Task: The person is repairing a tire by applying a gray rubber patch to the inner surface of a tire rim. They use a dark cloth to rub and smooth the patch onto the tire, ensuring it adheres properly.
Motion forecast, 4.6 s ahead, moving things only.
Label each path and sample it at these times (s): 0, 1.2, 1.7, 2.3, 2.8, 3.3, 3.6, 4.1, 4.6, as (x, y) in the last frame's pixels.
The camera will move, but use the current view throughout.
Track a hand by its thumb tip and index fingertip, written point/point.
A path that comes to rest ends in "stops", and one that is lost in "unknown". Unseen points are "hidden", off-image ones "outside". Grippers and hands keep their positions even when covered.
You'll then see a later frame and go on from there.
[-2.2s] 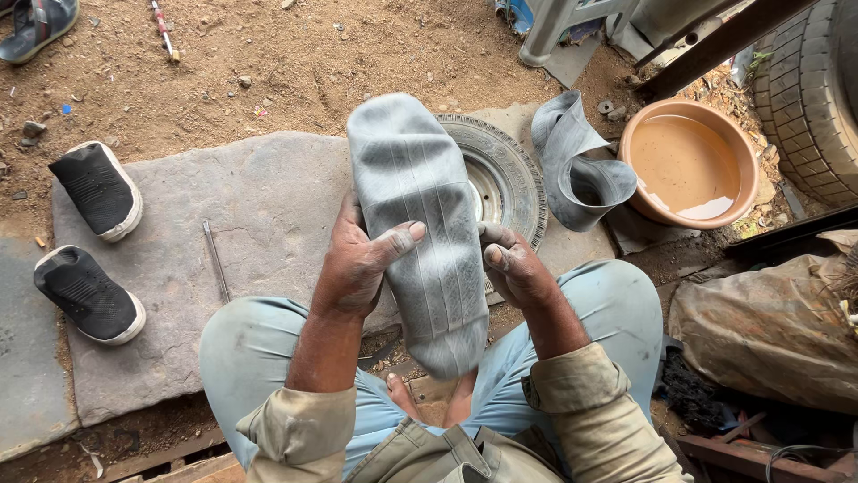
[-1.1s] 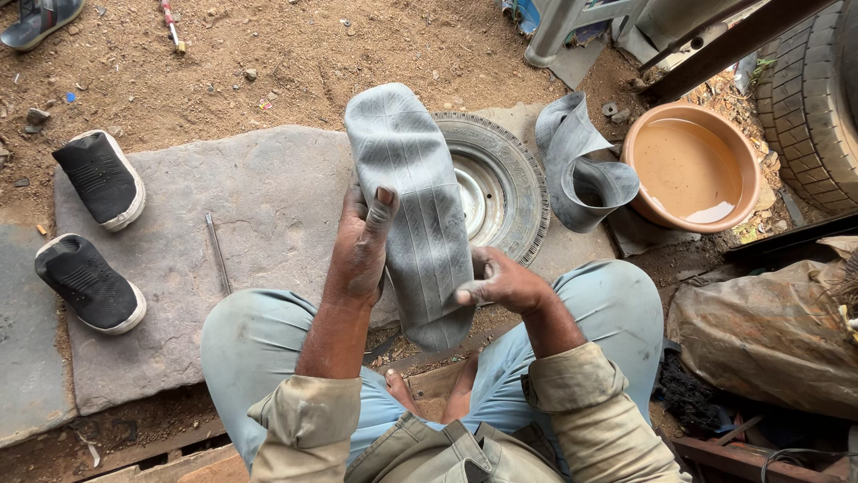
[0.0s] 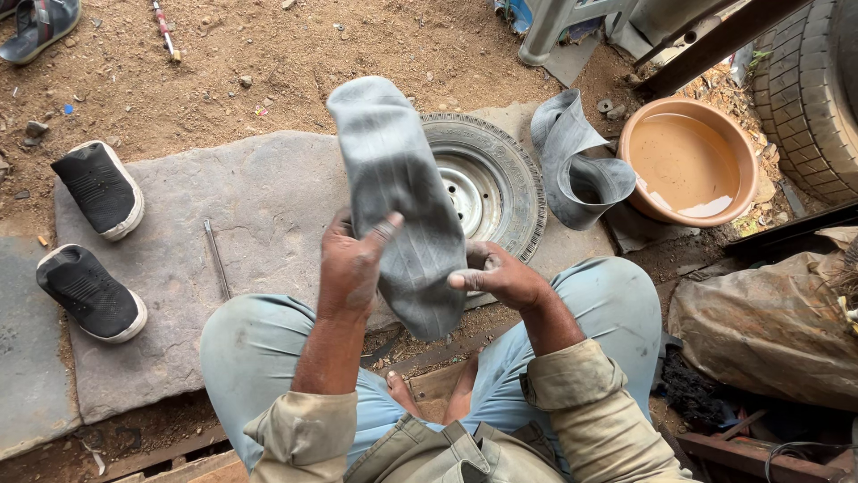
gray rubber inner tube: (399, 204) (399, 201) (408, 207) (407, 206) (395, 189) (380, 191) (385, 205) (430, 174) (452, 158)
left hand: (394, 221)/(387, 207) (411, 226)/(399, 181) (373, 182)/(370, 140) (388, 180)/(373, 143) (355, 194)/(358, 150) (324, 196)/(326, 153) (337, 197)/(344, 156) (334, 166)/(349, 135) (361, 153)/(333, 133)
right hand: (456, 282)/(437, 261) (462, 260)/(440, 244) (493, 257)/(442, 245) (470, 258)/(442, 243) (510, 204)/(474, 212) (469, 220)/(467, 219) (453, 231)/(452, 240) (520, 206)/(521, 195) (530, 220)/(527, 216)

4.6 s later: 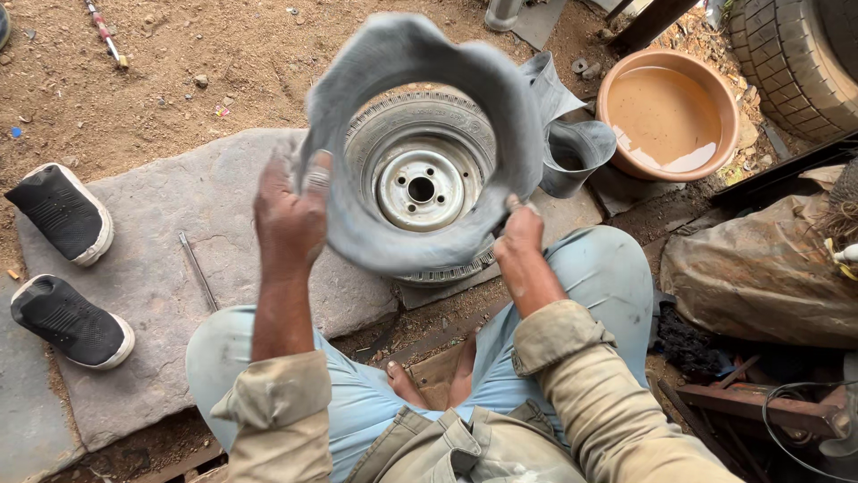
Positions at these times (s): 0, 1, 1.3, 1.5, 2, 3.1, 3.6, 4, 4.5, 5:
gray rubber inner tube: (421, 145) (421, 181) (421, 178) (421, 182) (410, 189) (409, 182) (386, 188) (363, 207) (370, 233) (381, 215)
left hand: (319, 155)/(288, 137) (352, 231)/(321, 226) (346, 233)/(329, 230) (346, 231)/(326, 225) (327, 239)/(322, 233) (369, 222)/(348, 216) (391, 292)/(403, 238) (349, 214)/(376, 194) (318, 198)/(355, 176) (368, 220)/(380, 195)
right hand: (513, 197)/(509, 194) (504, 176)/(518, 160) (527, 165)/(534, 161) (527, 166)/(533, 160) (507, 153)/(499, 158) (476, 186)/(449, 140) (439, 204)/(425, 173) (462, 209)/(403, 180) (455, 259)/(413, 235) (448, 220)/(424, 212)

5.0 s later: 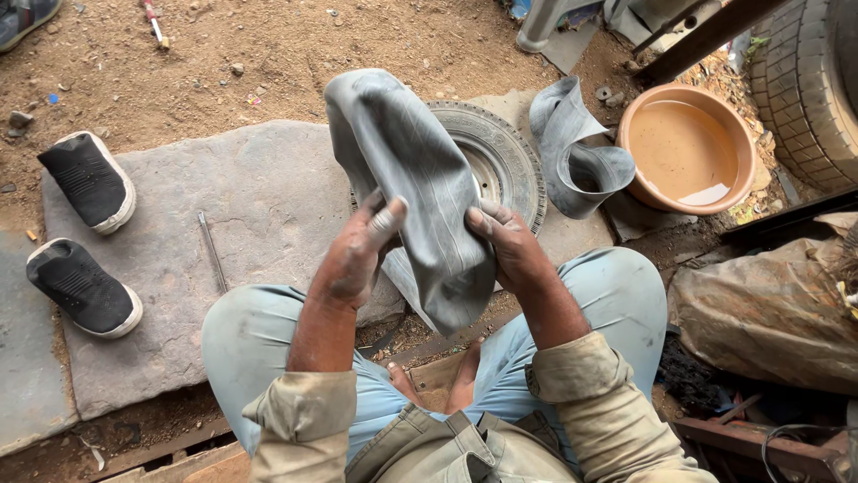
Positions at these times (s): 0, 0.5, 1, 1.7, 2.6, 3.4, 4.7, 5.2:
gray rubber inner tube: (416, 199) (417, 183) (413, 189) (500, 166) (404, 196) stops
dark cloth rag: (693, 377) (693, 377) (693, 377) hidden hidden (366, 243) (410, 209) (376, 261)
left hand: (401, 203)/(410, 183) (433, 230)/(434, 213) (389, 181)/(387, 152) (450, 212)/(471, 154) (413, 221)/(383, 197) (343, 164)/(403, 147) (339, 197)/(435, 175) (381, 208)/(420, 197)
right hand: (474, 214)/(450, 205) (488, 200)/(453, 203) (496, 224)/(443, 212) (688, 214)/(668, 203) (677, 333)/(681, 343) (390, 245)/(384, 198) (416, 180)/(418, 155) (380, 223)/(367, 203)

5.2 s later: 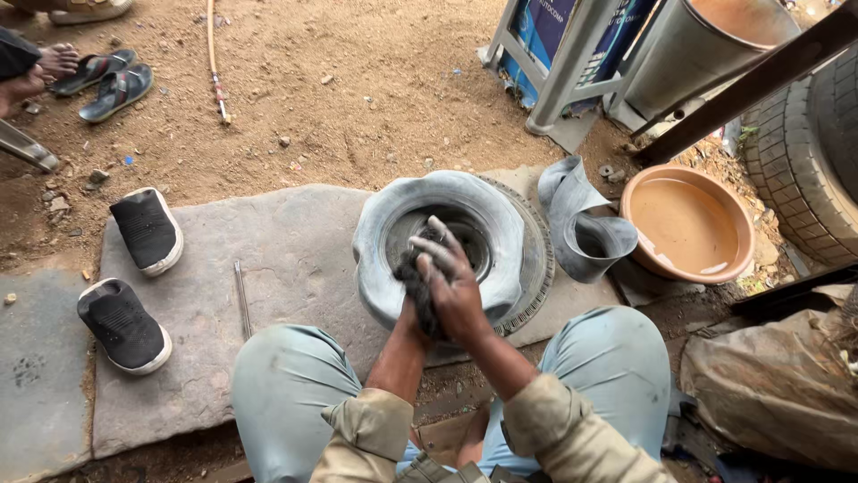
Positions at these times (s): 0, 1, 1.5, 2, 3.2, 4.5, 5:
dark cloth rag: (424, 284) (485, 242) (483, 222) (476, 285) (501, 313) (446, 258) (446, 288)
left hand: (420, 252)/(453, 245) (370, 234)/(435, 212) (366, 241)/(450, 222) (502, 294)/(487, 250) (504, 324)/(512, 286) (457, 258)/(455, 247) (435, 242)/(462, 250)
right hand: (421, 261)/(412, 244) (493, 224)/(481, 214) (491, 202)/(489, 191) (508, 221)/(453, 217) (531, 216)/(472, 208) (461, 257)/(446, 253) (466, 244)/(440, 288)

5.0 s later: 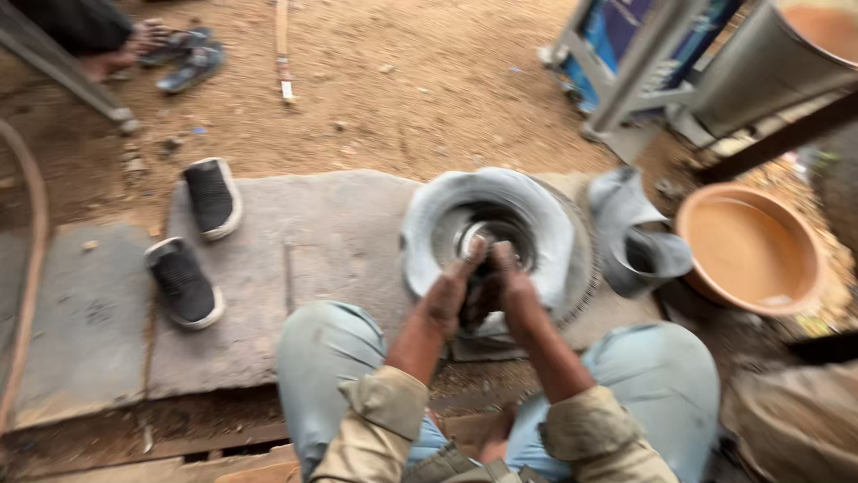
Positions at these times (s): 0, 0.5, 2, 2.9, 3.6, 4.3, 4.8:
dark cloth rag: (480, 288) (488, 267) (516, 256) (486, 263) (467, 257) (492, 253) (476, 262)
left hand: (473, 242)/(499, 253) (452, 230)/(502, 236) (426, 224)/(480, 199) (495, 320)/(509, 283) (488, 266)/(470, 239) (482, 256)/(468, 238) (468, 237)/(466, 230)
right hand: (504, 247)/(473, 288) (475, 283)/(477, 253) (536, 236)/(514, 227) (472, 250)/(477, 233) (467, 247)/(468, 245) (490, 263)/(492, 255) (469, 275)/(477, 261)

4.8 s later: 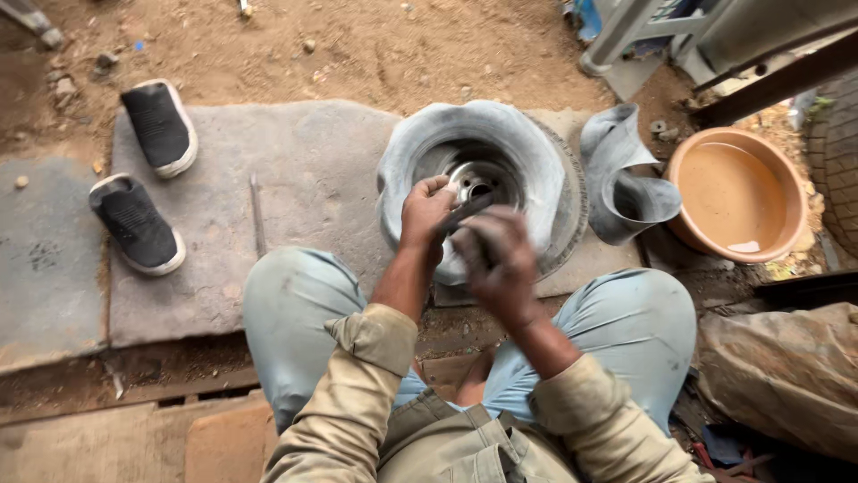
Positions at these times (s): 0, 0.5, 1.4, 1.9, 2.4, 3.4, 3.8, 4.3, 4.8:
dark cloth rag: (464, 219) (465, 228) (439, 223) (474, 238) (528, 226) (589, 212) (604, 215) (599, 246) (565, 267)
left hand: (454, 190)/(451, 182) (449, 179)/(478, 173) (434, 187)/(453, 196) (477, 223)/(477, 215) (482, 245)/(477, 221) (385, 177)/(387, 178) (368, 200)/(348, 203) (375, 192)/(369, 204) (398, 215)/(384, 222)
right hand: (458, 234)/(467, 220) (456, 223)/(471, 172) (448, 248)/(434, 280) (505, 207)/(475, 222) (538, 209)/(529, 200) (591, 178)/(585, 187) (616, 177)/(605, 184) (588, 218)/(599, 227) (539, 259)/(550, 253)

